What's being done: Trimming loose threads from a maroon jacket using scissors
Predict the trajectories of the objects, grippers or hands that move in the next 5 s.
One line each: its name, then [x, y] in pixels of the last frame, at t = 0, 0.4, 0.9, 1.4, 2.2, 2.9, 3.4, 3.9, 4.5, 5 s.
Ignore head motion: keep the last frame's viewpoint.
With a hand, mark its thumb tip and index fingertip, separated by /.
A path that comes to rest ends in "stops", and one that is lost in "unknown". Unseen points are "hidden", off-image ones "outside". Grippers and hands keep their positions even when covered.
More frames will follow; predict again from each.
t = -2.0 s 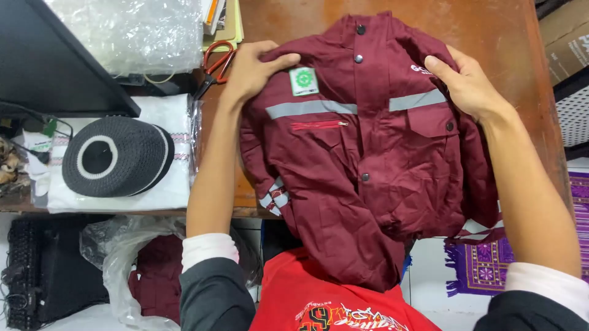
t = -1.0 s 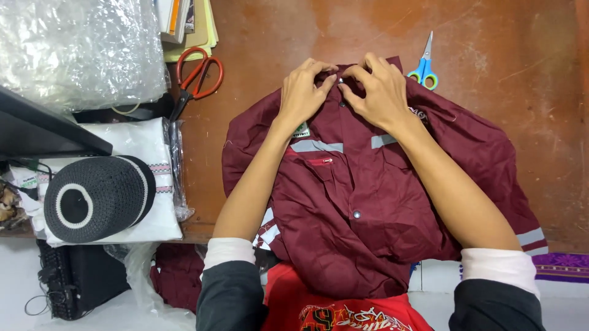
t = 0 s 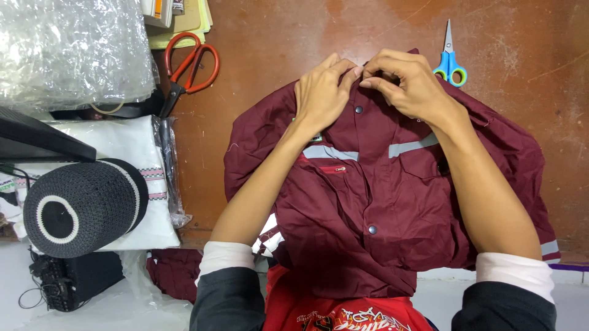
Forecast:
maroon jacket: [370, 184] [368, 181] [370, 181] [371, 184] [370, 187] [370, 167] [363, 162] [359, 160] [363, 164] [366, 173]
small blue-handled scissors: [449, 61] [449, 61] [449, 61] [449, 61] [449, 61] [454, 42] [458, 27] [474, 26] [559, 38] [559, 38]
left hand: [358, 68]/[355, 73] [351, 62]/[345, 63] [363, 69]/[346, 67] [363, 69]/[344, 67] [357, 66]/[343, 66] [380, 64]/[365, 42] [354, 125]/[354, 108] [353, 128]/[355, 111] [366, 154]/[371, 112] [359, 139]/[354, 96]
right hand: [361, 81]/[365, 76] [364, 108]/[359, 89] [357, 106]/[363, 103] [368, 134]/[369, 107] [380, 260]/[354, 229] [351, 163]/[358, 159] [454, 40]/[470, 36] [459, 31]/[482, 35] [420, 110]/[410, 102] [363, 181]/[367, 172]

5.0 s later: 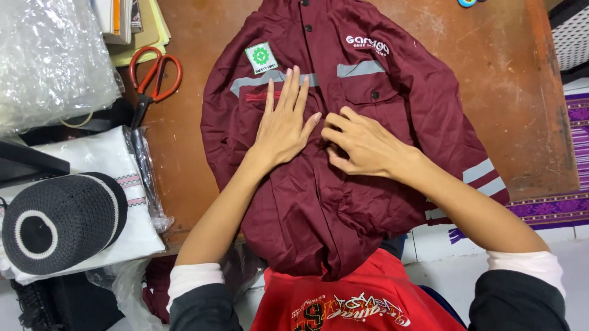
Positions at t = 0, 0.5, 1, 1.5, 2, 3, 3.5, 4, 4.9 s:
maroon jacket: [331, 143] [333, 142] [331, 140] [333, 131] [327, 129] [330, 133] [331, 130] [338, 136] [336, 131]
left hand: [319, 112]/[307, 74] [329, 117]/[309, 75] [322, 128]/[322, 120] [325, 129]/[318, 125] [328, 117]/[316, 124] [331, 123]/[319, 127] [331, 132]/[324, 136] [337, 171]/[323, 155] [340, 147]/[335, 141]
right hand: [330, 150]/[332, 140] [330, 149]/[341, 149] [330, 143]/[332, 136] [323, 146]/[332, 138] [329, 149]/[340, 147] [330, 160]/[323, 156] [339, 148]/[328, 153] [348, 173]/[352, 169] [348, 147]/[343, 140]

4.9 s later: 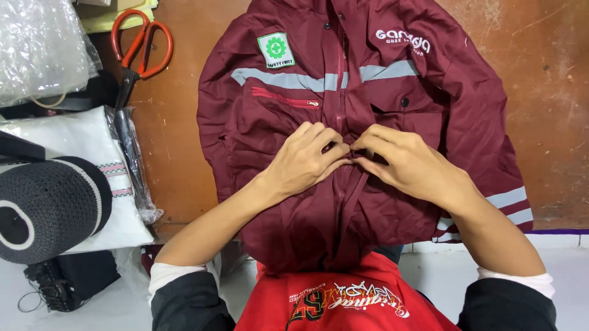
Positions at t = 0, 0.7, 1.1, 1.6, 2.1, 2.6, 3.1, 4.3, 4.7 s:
maroon jacket: [348, 138] [353, 140] [351, 134] [346, 136] [349, 136] [343, 145] [342, 159] [333, 148] [342, 147]
left hand: [350, 158]/[345, 149] [343, 157]/[347, 151] [341, 148]/[346, 138] [333, 34]/[334, 30] [330, 171]/[325, 146] [335, 229]/[341, 198] [351, 251]/[354, 217] [301, 150]/[298, 156] [300, 167]/[302, 172]
right hand: [359, 159]/[355, 151] [365, 159]/[379, 165] [367, 194]/[348, 170] [360, 135]/[356, 139] [372, 148]/[364, 148] [359, 234]/[342, 229] [365, 225]/[370, 230] [340, 213]/[336, 209] [341, 214]/[341, 218]

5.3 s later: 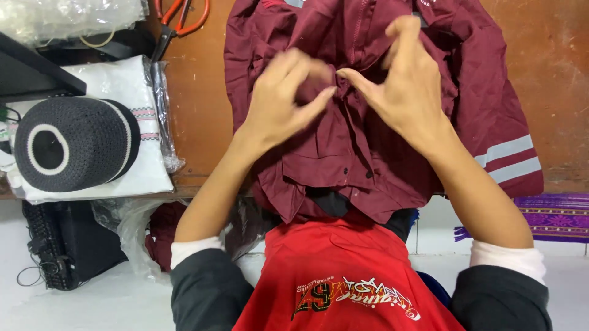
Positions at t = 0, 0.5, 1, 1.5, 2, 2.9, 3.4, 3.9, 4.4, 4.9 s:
maroon jacket: [359, 92] [363, 91] [368, 82] [370, 81] [370, 87] [367, 70] [371, 70] [373, 65] [362, 71] [362, 75]
left hand: [335, 99]/[327, 90] [347, 99]/[340, 76] [356, 55]/[349, 54] [366, 96]/[364, 97] [349, 137]/[346, 136] [319, 244]/[346, 230] [307, 14]/outside [269, 33]/[255, 37] [258, 23]/[256, 20] [222, 2]/outside
right hand: [349, 69]/[388, 46] [396, 83]/[394, 73] [388, 49]/[387, 36] [388, 32]/[385, 22] [390, 53]/[381, 34] [391, 50]/[384, 41] [393, 43]/[387, 36] [416, 53]/[404, 55] [317, 65]/[306, 7] [343, 71]/[319, 45]

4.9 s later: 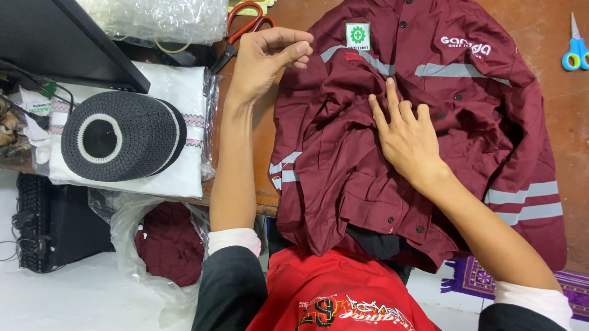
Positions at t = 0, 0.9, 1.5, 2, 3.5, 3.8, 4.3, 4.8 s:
maroon jacket: [405, 129] [421, 139] [421, 139] [421, 139] [415, 142] [415, 139] [405, 140] [412, 140]
left hand: [310, 47]/[311, 39] [382, 104]/[386, 75] [379, 82]/[388, 103] [382, 86]/[380, 97] [348, 116]/[352, 94] [248, 57]/[266, 40] [389, 82]/[380, 63] [400, 44]/[394, 31]
right hand: [388, 122]/[372, 95] [380, 102]/[382, 95] [392, 97]/[389, 93] [391, 106]/[406, 75] [392, 129]/[388, 105] [395, 136]/[391, 118] [433, 83]/[431, 77] [455, 48]/[449, 21]

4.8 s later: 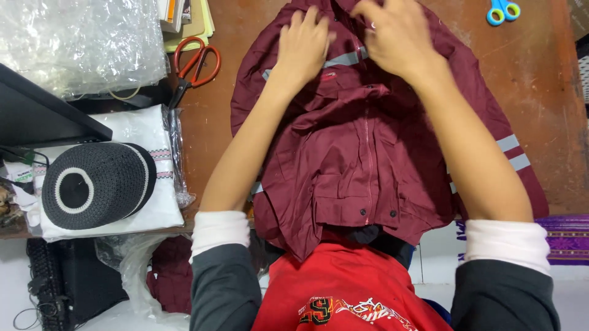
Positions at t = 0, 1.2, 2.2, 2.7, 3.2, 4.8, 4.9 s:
maroon jacket: [366, 124] [366, 122] [367, 118] [390, 97] [371, 114] [377, 124] [374, 128]
left hand: [331, 40]/[323, 29] outside [350, 9]/[347, 5] [387, 93]/[385, 94] [352, 84]/[352, 75] [390, 228]/[380, 230] [389, 242]/[378, 244]
right hand: [374, 32]/[361, 10] [381, 23]/[359, 5] [376, 20]/outside unknown

